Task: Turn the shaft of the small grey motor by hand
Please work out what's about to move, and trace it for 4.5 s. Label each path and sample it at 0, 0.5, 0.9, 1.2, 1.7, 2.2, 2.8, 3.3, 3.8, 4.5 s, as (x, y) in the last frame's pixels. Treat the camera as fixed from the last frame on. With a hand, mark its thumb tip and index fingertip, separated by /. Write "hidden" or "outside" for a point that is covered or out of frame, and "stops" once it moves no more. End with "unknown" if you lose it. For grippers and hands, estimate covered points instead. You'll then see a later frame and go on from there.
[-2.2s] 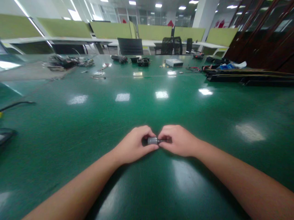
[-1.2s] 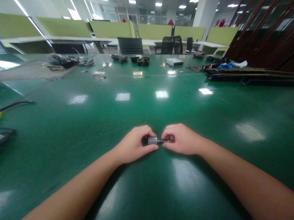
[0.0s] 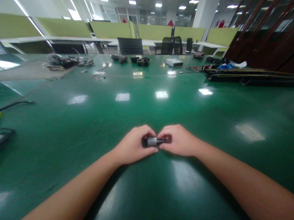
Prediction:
right hand: (161, 147)/(157, 142) (162, 145)/(159, 144) (162, 145)/(160, 144) (163, 145)/(160, 144) (168, 145)/(165, 144) (176, 145)/(174, 143) (164, 145)/(163, 143) (163, 144)/(158, 142) stops

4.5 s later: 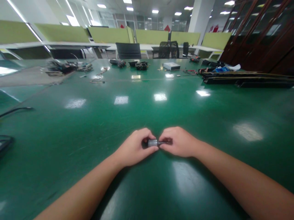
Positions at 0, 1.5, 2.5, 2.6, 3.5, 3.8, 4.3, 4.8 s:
right hand: (162, 146)/(161, 145) (174, 143)/(171, 142) (162, 145)/(159, 142) (162, 145)/(159, 143) (160, 145)/(158, 145) (160, 145)/(159, 145) (162, 146)/(160, 144) (166, 146)/(165, 144)

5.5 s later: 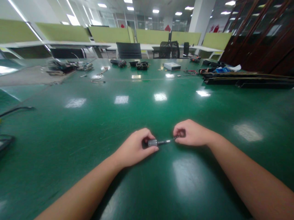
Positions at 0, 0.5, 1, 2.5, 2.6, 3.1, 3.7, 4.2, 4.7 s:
right hand: (178, 141)/(176, 140) (172, 145)/(171, 143) (161, 149)/(157, 144) (159, 146)/(158, 146) (160, 146)/(158, 145) (162, 145)/(161, 145) (168, 142)/(165, 141) (170, 142)/(169, 141) (161, 144)/(159, 141)

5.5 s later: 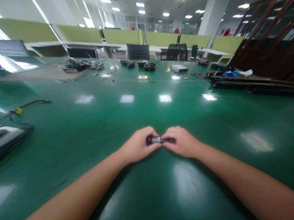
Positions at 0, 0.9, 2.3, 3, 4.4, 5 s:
right hand: (163, 145)/(161, 143) (165, 145)/(164, 142) (177, 142)/(176, 141) (165, 144)/(163, 141) (165, 145)/(163, 143) (167, 144)/(167, 143)

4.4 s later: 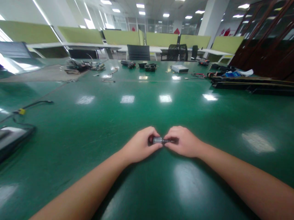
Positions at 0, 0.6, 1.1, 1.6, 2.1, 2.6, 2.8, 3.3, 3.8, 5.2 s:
right hand: (166, 145)/(164, 143) (169, 144)/(169, 143) (173, 144)/(172, 143) (178, 143)/(178, 142) (166, 147)/(163, 143) (166, 144)/(163, 142) (166, 145)/(163, 142) (166, 146)/(163, 143) (166, 145)/(164, 143) (170, 145)/(171, 144)

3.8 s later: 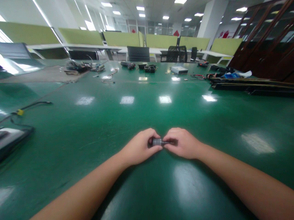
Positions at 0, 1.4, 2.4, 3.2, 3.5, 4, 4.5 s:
right hand: (166, 146)/(163, 144) (170, 147)/(170, 145) (166, 148)/(162, 144) (165, 147)/(162, 144) (166, 147)/(163, 144) (166, 147)/(164, 145) (167, 147)/(166, 145)

